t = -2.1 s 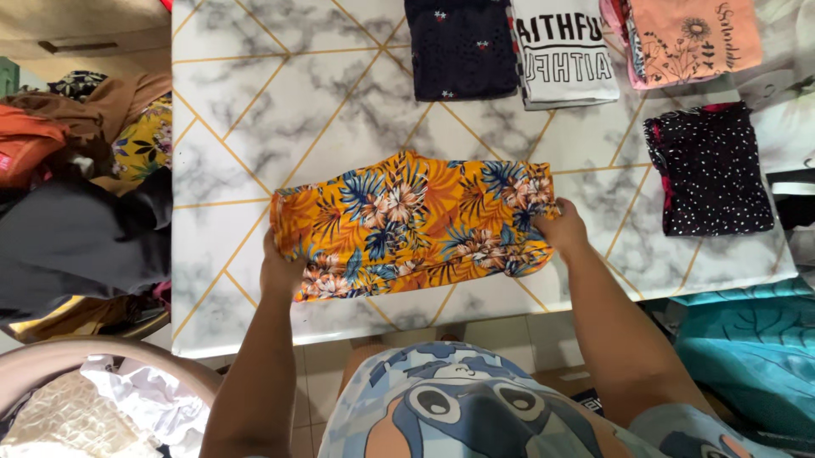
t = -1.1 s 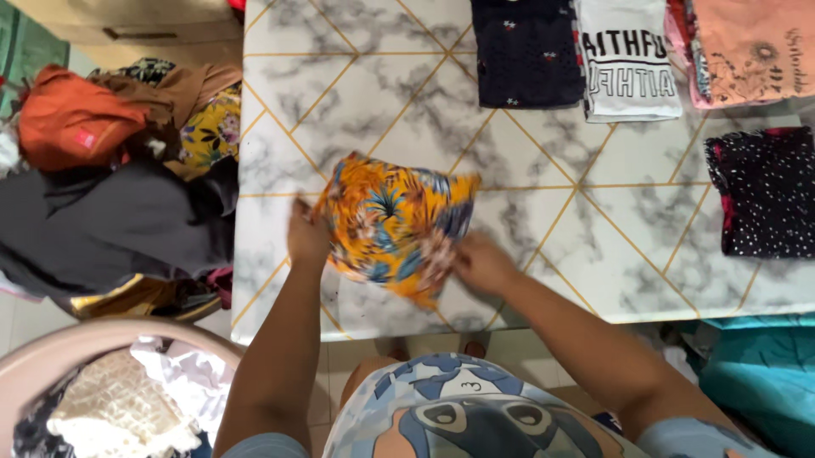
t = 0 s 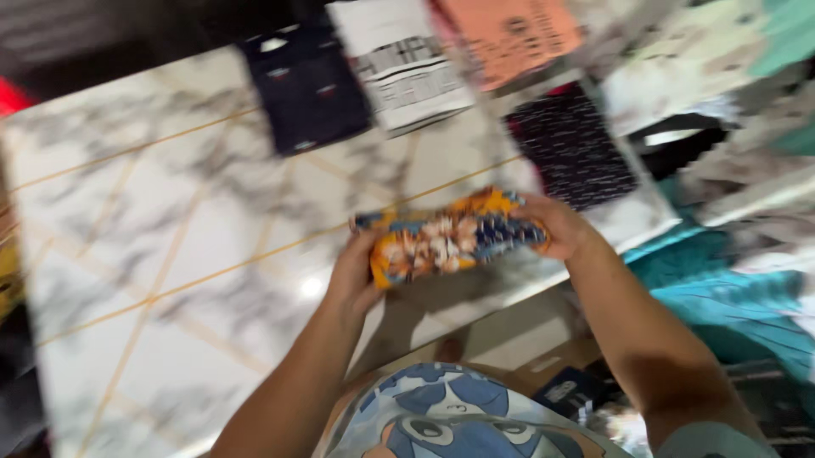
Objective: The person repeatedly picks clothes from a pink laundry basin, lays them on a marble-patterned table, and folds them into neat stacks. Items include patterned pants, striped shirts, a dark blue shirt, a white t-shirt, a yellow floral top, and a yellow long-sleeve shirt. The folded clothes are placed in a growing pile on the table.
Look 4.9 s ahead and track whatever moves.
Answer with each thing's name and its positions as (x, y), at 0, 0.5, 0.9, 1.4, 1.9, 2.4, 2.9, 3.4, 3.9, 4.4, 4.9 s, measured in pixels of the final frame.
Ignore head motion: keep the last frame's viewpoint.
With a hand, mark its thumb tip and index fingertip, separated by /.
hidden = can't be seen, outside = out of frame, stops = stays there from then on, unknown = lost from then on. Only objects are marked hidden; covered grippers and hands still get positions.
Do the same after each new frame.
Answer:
orange floral shorts: (448, 239) (557, 120) (545, 173) (555, 151) (576, 118) stops
black and white top: outside outside outside outside outside outside outside outside (52, 449) (112, 248) (343, 218)
left hand: (381, 226)/(384, 214) (563, 150)/(529, 113) (542, 198)/(512, 163) (521, 227)/(490, 201) (388, 265)/(359, 242) outside outside outside outside outside (292, 291)/(266, 283)
right hand: (512, 210)/(495, 199) (662, 137)/(655, 130) (637, 173)/(646, 159) (558, 199)/(565, 161) (423, 232)/(410, 209) outside outside outside outside (189, 97)/(157, 102) (405, 204)/(410, 180)

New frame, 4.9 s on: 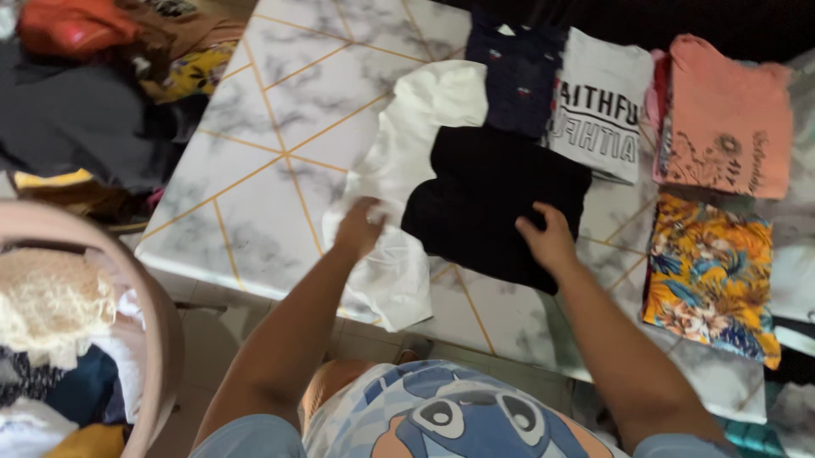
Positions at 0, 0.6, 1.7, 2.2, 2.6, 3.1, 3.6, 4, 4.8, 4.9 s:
black and white top: (452, 197) (452, 203) (456, 213) (454, 201) (459, 199) (444, 205) (449, 206) (452, 215) (446, 232) (446, 227)
left hand: (391, 215)/(378, 194) (344, 211)/(349, 208) (335, 260)/(374, 236) (367, 195)/(372, 203) (369, 210)/(368, 209) (339, 223)/(329, 204) (374, 214)/(379, 197) (380, 177)/(381, 171) (372, 136)/(369, 138) (357, 135)/(359, 134)
right hand: (524, 219)/(541, 204) (539, 271)/(545, 254) (535, 299)/(544, 273) (575, 260)/(572, 258) (563, 237)/(575, 229) (541, 230)/(559, 219) (440, 223)/(443, 208) (509, 192)/(514, 181) (544, 195)/(542, 184) (551, 201)/(551, 193)

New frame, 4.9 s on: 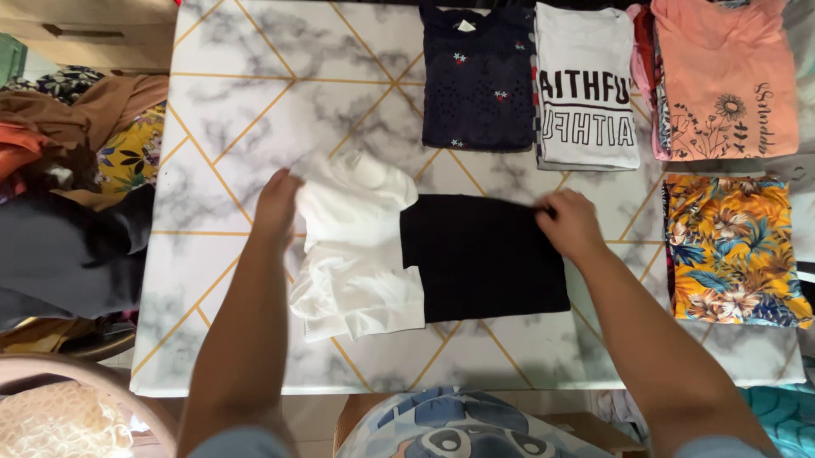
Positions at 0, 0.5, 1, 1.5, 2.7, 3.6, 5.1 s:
black and white top: (427, 257) (434, 272) (426, 273) (394, 281) (379, 210) (362, 122) (425, 63)
left hand: (297, 187)/(300, 182) (328, 270)/(313, 259) (315, 295)/(301, 296) (303, 301)/(296, 293) (294, 218)/(332, 207) (397, 177)/(382, 134) outside
right hand: (540, 218)/(538, 209) (538, 261)/(560, 244) (531, 256)/(546, 252) (437, 264)/(464, 226) (388, 309)/(365, 257) (462, 252)/(468, 228) outside/(143, 445)

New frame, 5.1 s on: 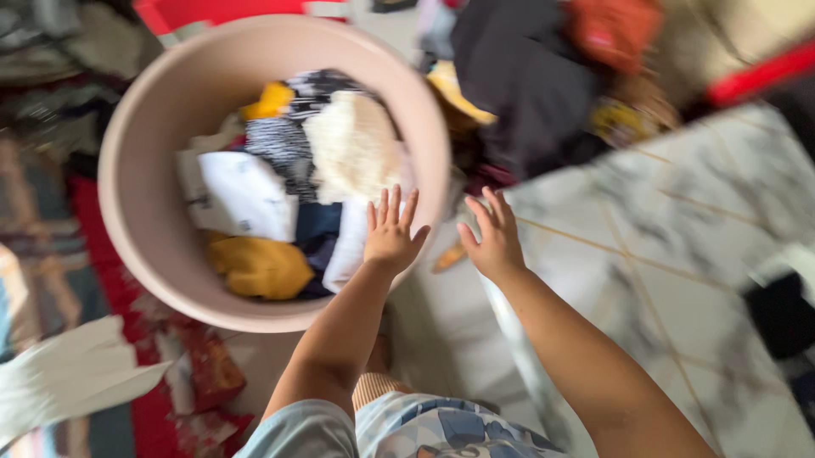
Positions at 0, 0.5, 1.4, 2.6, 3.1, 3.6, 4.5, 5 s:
mustard yellow long-sleeve shirt: (259, 266) (220, 269) (552, 219) outside (771, 326) (799, 367) (777, 359) (801, 361)
left hand: (427, 231)/(412, 191) (257, 303)/(236, 278) (567, 170)/(583, 169) outside (649, 257)/(641, 212) (786, 171)/(787, 174) (615, 250)/(615, 235) (632, 228)/(617, 221)
right hand: (462, 227)/(470, 200) (295, 251)/(288, 226) (614, 254)/(619, 211) outside outside outside outside outside

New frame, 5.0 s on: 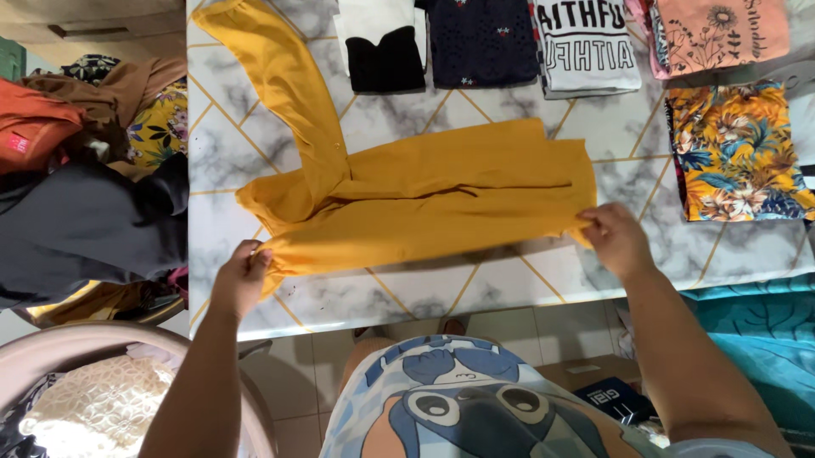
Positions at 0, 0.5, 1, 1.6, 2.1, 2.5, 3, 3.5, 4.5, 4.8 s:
mustard yellow long-sleeve shirt: (414, 201) (410, 210) (408, 220) (407, 233) (418, 239) (406, 245) (411, 243) (415, 235) (408, 240) (359, 232)
left hand: (267, 256)/(264, 257) (263, 281)/(257, 274) (314, 229)/(293, 211) (297, 244)/(297, 237) (301, 264)/(298, 253) (304, 266)/(300, 250) (305, 268)/(299, 251) (301, 260)/(296, 245) (318, 256)/(320, 243) (233, 258)/(280, 253)
right hand: (585, 232)/(581, 220) (556, 230)/(554, 220) (529, 193)/(523, 176) (552, 243)/(551, 239) (534, 246)/(537, 239) (317, 176)/(329, 135) (354, 121)/(337, 103) (598, 171)/(584, 161) (526, 189)/(514, 181) (298, 249)/(318, 192)

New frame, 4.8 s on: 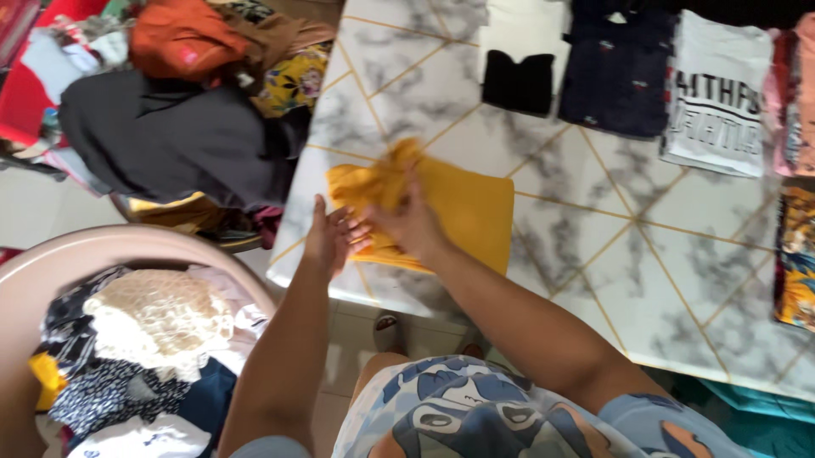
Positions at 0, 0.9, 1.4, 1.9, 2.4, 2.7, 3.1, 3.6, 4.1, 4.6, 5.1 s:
mustard yellow long-sleeve shirt: (433, 210) (409, 212) (501, 189) (608, 44) (580, 83) (586, 75) (606, 106) (606, 106) hidden hidden hidden
left hand: (319, 195)/(358, 205) (408, 227)/(386, 200) (461, 128)/(510, 130) outside/(605, 6) (568, 60)/(560, 40) (568, 79)/(549, 52) (527, 124)/(518, 101) (312, 271)/(272, 255) (186, 457)/outside outside/(235, 454) (205, 432)/(217, 427)
right hand: (388, 203)/(424, 157) (478, 213)/(468, 211) (569, 207)/(535, 186) (656, 107)/(628, 92) (620, 130)/(610, 100) (610, 139)/(618, 102) (564, 147)/(562, 119) (328, 266)/(302, 250) (195, 435)/(163, 437) (250, 438)/(216, 431) (244, 429)/(207, 410)

